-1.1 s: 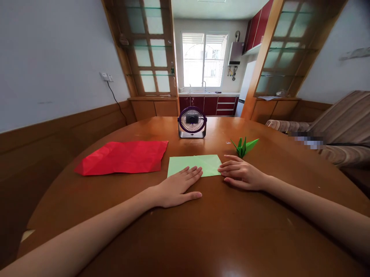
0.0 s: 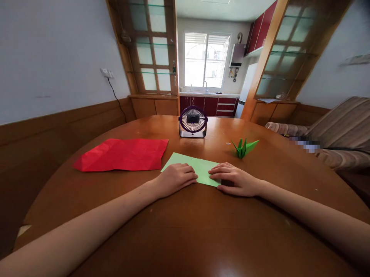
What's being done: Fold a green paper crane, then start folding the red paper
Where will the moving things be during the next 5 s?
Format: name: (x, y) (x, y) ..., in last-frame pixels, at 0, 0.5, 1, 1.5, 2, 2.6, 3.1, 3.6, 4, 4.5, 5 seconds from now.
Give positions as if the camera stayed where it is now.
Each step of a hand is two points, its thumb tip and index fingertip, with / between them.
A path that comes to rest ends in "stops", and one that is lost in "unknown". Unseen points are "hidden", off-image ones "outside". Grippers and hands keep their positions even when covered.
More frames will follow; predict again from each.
left hand: (197, 181)/(196, 179) (197, 180)/(194, 181) (197, 182)/(198, 185) (196, 175)/(200, 166) (199, 175)/(201, 165) (201, 188)/(204, 170) (198, 177)/(205, 171) (200, 174)/(204, 171) (201, 177)/(208, 173) (200, 179)/(209, 173) (200, 179)/(207, 169)
right hand: (219, 189)/(209, 180) (217, 183)/(210, 182) (217, 185)/(207, 182) (212, 170)/(209, 173) (208, 165)/(206, 155) (208, 167)/(203, 166) (208, 168)/(203, 166) (208, 168)/(203, 166) (208, 168)/(204, 165) (211, 168)/(206, 167) (211, 183)/(201, 180)

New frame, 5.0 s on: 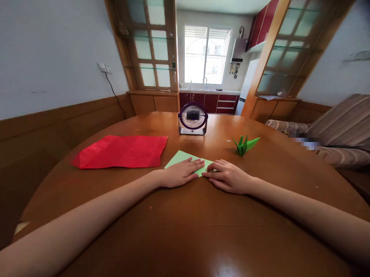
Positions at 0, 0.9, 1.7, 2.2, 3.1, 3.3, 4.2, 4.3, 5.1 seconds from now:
light green origami paper: (192, 164) (193, 164) (201, 169) (199, 175) (202, 174) (204, 173) (198, 178) stops
left hand: (201, 177)/(207, 166) (203, 180)/(206, 165) (193, 169)/(192, 174) (190, 171)/(193, 173) (197, 183)/(195, 175) (197, 183)/(197, 175) (197, 182)/(198, 175) (197, 182)/(196, 175) (196, 183)/(203, 173)
right hand: (212, 181)/(202, 177) (229, 168)/(228, 172) (223, 170)/(214, 168) (204, 166)/(203, 161) (208, 166)/(212, 162) (208, 165)/(216, 163) (215, 174)/(206, 173) (215, 177)/(204, 175) (215, 185)/(203, 180)

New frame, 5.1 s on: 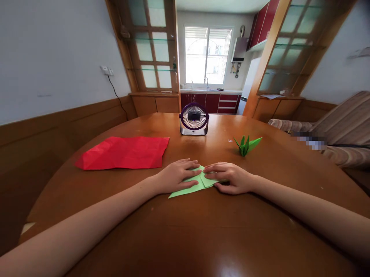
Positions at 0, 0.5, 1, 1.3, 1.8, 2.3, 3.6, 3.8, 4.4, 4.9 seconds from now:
left hand: (197, 184)/(204, 174) (197, 184)/(204, 182) (198, 184)/(204, 183) (195, 173)/(194, 171) (198, 186)/(204, 179) (198, 188)/(204, 180) (197, 178)/(203, 175) (193, 171)/(197, 169) (196, 182)/(195, 165) (197, 186)/(202, 169)
right hand: (216, 186)/(205, 181) (215, 187)/(206, 186) (215, 181)/(205, 179) (213, 182)/(204, 177) (212, 182)/(205, 177) (213, 182)/(207, 178) (224, 181)/(215, 177) (214, 172)/(206, 170) (200, 176)/(197, 164) (202, 177)/(201, 161)

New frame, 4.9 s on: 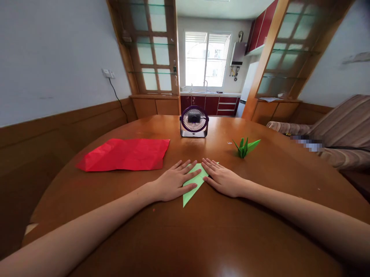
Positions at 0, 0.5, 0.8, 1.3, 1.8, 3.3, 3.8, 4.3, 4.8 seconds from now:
light green origami paper: (195, 178) (195, 178) (195, 177) (195, 177) (198, 180) (202, 182) (202, 182) (202, 171) (203, 169)
left hand: (197, 187)/(202, 171) (195, 185)/(200, 169) (188, 178)/(195, 166) (192, 185)/(201, 171) (190, 196)/(200, 177) (193, 191)/(197, 179) (194, 190)/(198, 180) (193, 178)/(198, 176) (195, 178)/(194, 178)
right hand: (203, 179)/(201, 163) (203, 179)/(200, 163) (204, 180)/(202, 162) (207, 179)/(207, 160) (212, 182)/(200, 178) (212, 183)/(201, 181) (212, 183)/(202, 181) (212, 191)/(203, 181) (211, 177)/(204, 179)

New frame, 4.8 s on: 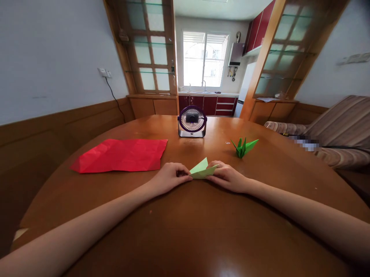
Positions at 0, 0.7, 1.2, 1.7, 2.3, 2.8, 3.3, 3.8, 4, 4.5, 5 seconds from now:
light green origami paper: (201, 170) (201, 168) (201, 169) (201, 169) (203, 163) (206, 163) (204, 171) (193, 172) stops
left hand: (193, 179)/(192, 179) (189, 176)/(182, 171) (190, 176)/(183, 174) (191, 176)/(186, 176) (191, 176)/(191, 175) (196, 176)/(196, 175) (198, 175)/(197, 176) (200, 168)/(195, 161) (198, 167)/(194, 163) (193, 160)/(191, 160) (185, 155)/(189, 156)
right hand: (209, 178)/(202, 180) (206, 172)/(214, 178) (208, 175)/(201, 171) (208, 173)/(203, 153) (208, 170)/(214, 141) (209, 168)/(205, 168) (209, 163)/(208, 163) (205, 169)/(204, 169) stops

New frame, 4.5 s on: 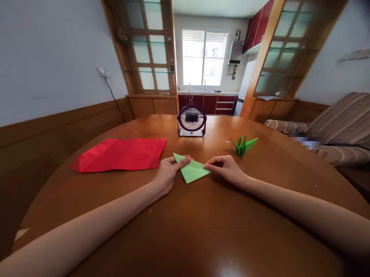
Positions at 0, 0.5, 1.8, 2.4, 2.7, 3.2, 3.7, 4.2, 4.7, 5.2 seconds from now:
left hand: (192, 159)/(190, 158) (185, 154)/(189, 155) (206, 193)/(200, 165) unknown
right hand: (204, 167)/(205, 169) (205, 166)/(205, 169) (207, 168)/(208, 171) (209, 167)/(207, 168) (209, 176)/(209, 178) (214, 172)/(215, 175) (213, 176)/(210, 179) (213, 176)/(211, 179) (210, 175)/(212, 179) (207, 176)/(204, 177)

